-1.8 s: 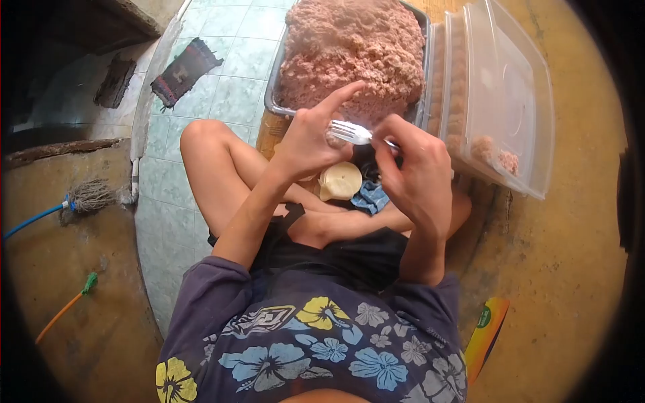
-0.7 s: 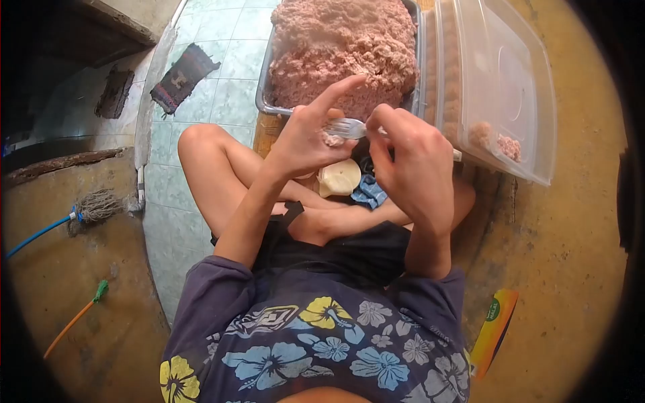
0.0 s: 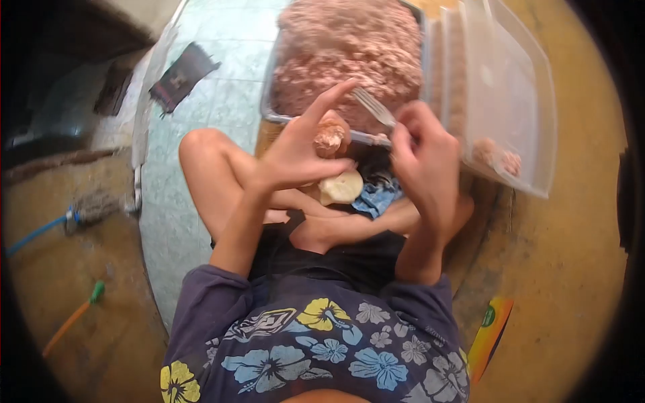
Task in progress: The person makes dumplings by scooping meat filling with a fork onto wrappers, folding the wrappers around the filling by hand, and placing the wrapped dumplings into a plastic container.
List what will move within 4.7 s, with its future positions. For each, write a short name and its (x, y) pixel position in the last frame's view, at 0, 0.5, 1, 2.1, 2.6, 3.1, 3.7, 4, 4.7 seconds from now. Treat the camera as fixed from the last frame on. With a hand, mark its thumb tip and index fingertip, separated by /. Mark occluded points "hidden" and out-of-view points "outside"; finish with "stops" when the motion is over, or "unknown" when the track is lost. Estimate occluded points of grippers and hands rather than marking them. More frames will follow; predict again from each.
metal fork: (385, 116) (416, 134) (416, 134) (361, 99) hidden hidden (375, 104) (363, 122) (311, 116)
meat-filled dumpling: (332, 135) (436, 184) (527, 177) hidden hidden hidden hidden hidden hidden
round dumpling wrapper: hidden hidden hidden (330, 193) (304, 166) (302, 160) (319, 99) (297, 107) (245, 139)
left hand: (346, 165)/(347, 85) (450, 206)/(434, 101) (322, 181)/(338, 146) (339, 196)/(334, 188) (299, 165)/(323, 144) (284, 153)/(325, 136) (280, 75)/(329, 64) (264, 85)/(310, 75) (215, 116)/(255, 97)
right hand: (396, 126)/(399, 128) (430, 198)/(443, 167) (543, 150)/(523, 155) (371, 113)/(369, 114) (389, 120)/(391, 122) (372, 128)/(367, 126) (382, 119)/(379, 107) (381, 135)/(380, 129) (319, 109)/(323, 107)

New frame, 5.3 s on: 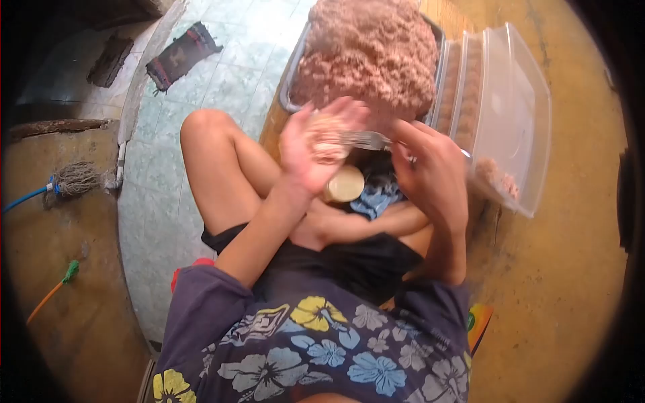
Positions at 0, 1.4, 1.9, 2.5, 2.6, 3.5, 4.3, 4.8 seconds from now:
metal fork: (379, 142) (368, 149) (382, 157) (394, 149) (396, 148) (382, 139) (358, 91) (349, 110)
round dumpling wrapper: (328, 138) (338, 141) (354, 169) (347, 147) (339, 131) (341, 135) (294, 124) (271, 124)
left hand: (302, 109)/(341, 102) (311, 93)/(355, 96) (397, 165)/(407, 103) (404, 186)/(395, 96) (397, 152)/(394, 77) (363, 150)/(384, 94) (299, 135)/(302, 71) (293, 140)/(286, 66)
right hand: (397, 142)/(402, 143) (380, 152)/(379, 147) (383, 173)/(379, 164) (389, 154)/(379, 139) (385, 167)/(386, 162) (400, 144)/(394, 134) (369, 95)/(373, 97) (360, 113)/(360, 112)

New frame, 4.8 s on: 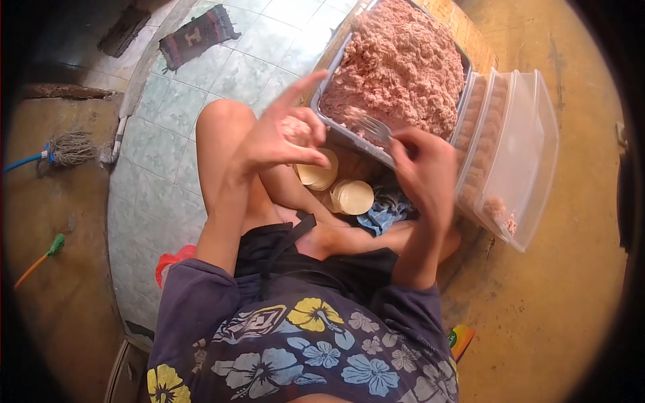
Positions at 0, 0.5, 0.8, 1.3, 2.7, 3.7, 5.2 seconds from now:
metal fork: (385, 135) (414, 176) (410, 177) (427, 182) (419, 153) (383, 132) (387, 105)
round dumpling wrapper: (297, 131) (363, 152) (361, 145) (357, 153) (500, 187) stops
round dumpling wrapper: hidden hidden hidden hidden (376, 210) (329, 186) (280, 120)
left hand: (330, 159)/(334, 79) (396, 175)/(434, 128) (398, 178)/(419, 104) (407, 205)/(437, 125) (376, 213)/(380, 205) (322, 153)/(357, 157) (263, 93)/(274, 74)
right hand: (396, 140)/(394, 139) (429, 183)/(433, 182) (431, 181)/(434, 176) (441, 196)/(441, 189) (424, 157)/(426, 148) (395, 135)/(394, 136) (392, 110)/(396, 113)

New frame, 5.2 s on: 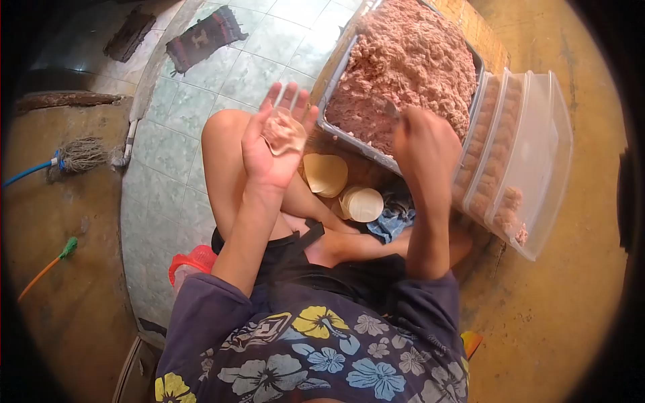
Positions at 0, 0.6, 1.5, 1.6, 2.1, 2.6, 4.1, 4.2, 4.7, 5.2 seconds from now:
metal fork: (395, 114) (366, 142) (396, 187) (389, 192) (432, 180) (440, 210) (418, 203) (425, 202) (483, 193) (481, 196)
round dumpling wrapper: (284, 133) (292, 134) (373, 155) (361, 145) (373, 154) (406, 200) (332, 170) (336, 168) (344, 167) (366, 205)
left hand: (265, 106)/(276, 84) (271, 108)/(302, 87) (392, 152)/(395, 127) (379, 137)/(378, 108) (373, 109)/(405, 113) (415, 224)/(436, 178) (365, 179)/(356, 106) (374, 181)/(359, 107) (377, 182)/(372, 119) (397, 236)/(411, 161)
right hand: (400, 119)/(405, 122) (382, 154)/(383, 152) (408, 210)/(406, 197) (402, 202)/(399, 193) (443, 190)/(448, 189) (443, 214)/(445, 210) (425, 179)/(416, 184) (449, 180)/(439, 185) (481, 204)/(475, 211) (478, 201)/(464, 214)

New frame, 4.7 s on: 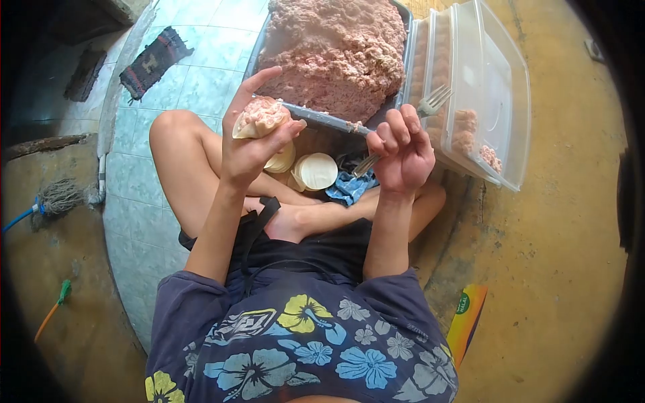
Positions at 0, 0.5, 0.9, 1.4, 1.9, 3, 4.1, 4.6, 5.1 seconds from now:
metal fork: (420, 111) (412, 105) (391, 92) (332, 148) (352, 116) (362, 126) (412, 87) (400, 84) (400, 84)
round dumpling wrapper: (260, 118) (296, 144) (266, 138) (279, 115) (294, 135) (274, 125) (238, 123) (317, 132) (468, 107)
left hand: (296, 124)/(277, 69) (322, 164)/(317, 88) (299, 148)/(291, 76) (323, 134)/(293, 67) (350, 154)/(330, 60) (296, 149)/(313, 71) (277, 142)/(284, 47) (328, 117)/(313, 65) (328, 180)/(334, 170)
right hand: (422, 123)/(418, 131) (408, 111)/(394, 126) (382, 108)/(369, 111) (330, 164)/(325, 162) (326, 137)/(316, 115) (374, 124)/(374, 113) (425, 93)/(427, 91) (346, 151)/(351, 97) (500, 103)/(497, 93)

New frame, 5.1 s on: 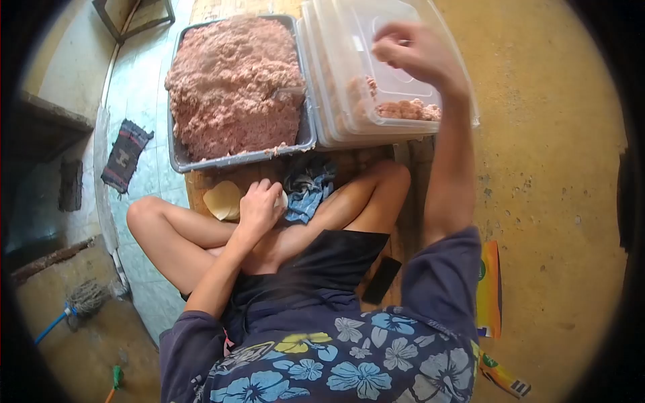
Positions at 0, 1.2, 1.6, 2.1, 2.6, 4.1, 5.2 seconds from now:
metal fork: (298, 92) (199, 111) (202, 127) (218, 141) (241, 160) (255, 116) (290, 125)
round dumpling wrapper: hidden (204, 218) (196, 214) (193, 216) (176, 164) (182, 170) (197, 150)
left hand: (279, 207)/(278, 196) (182, 208)/(204, 180) (179, 205)/(201, 180) (176, 205)/(194, 181) (151, 155)/(170, 128) (158, 160)/(175, 135) (201, 168)/(193, 141)
right hand: (380, 49)/(377, 40) (200, 123)/(202, 123) (202, 128)/(202, 131) (204, 133)/(207, 134) (240, 165)/(241, 164) (257, 117)/(255, 113) (277, 141)/(279, 135)

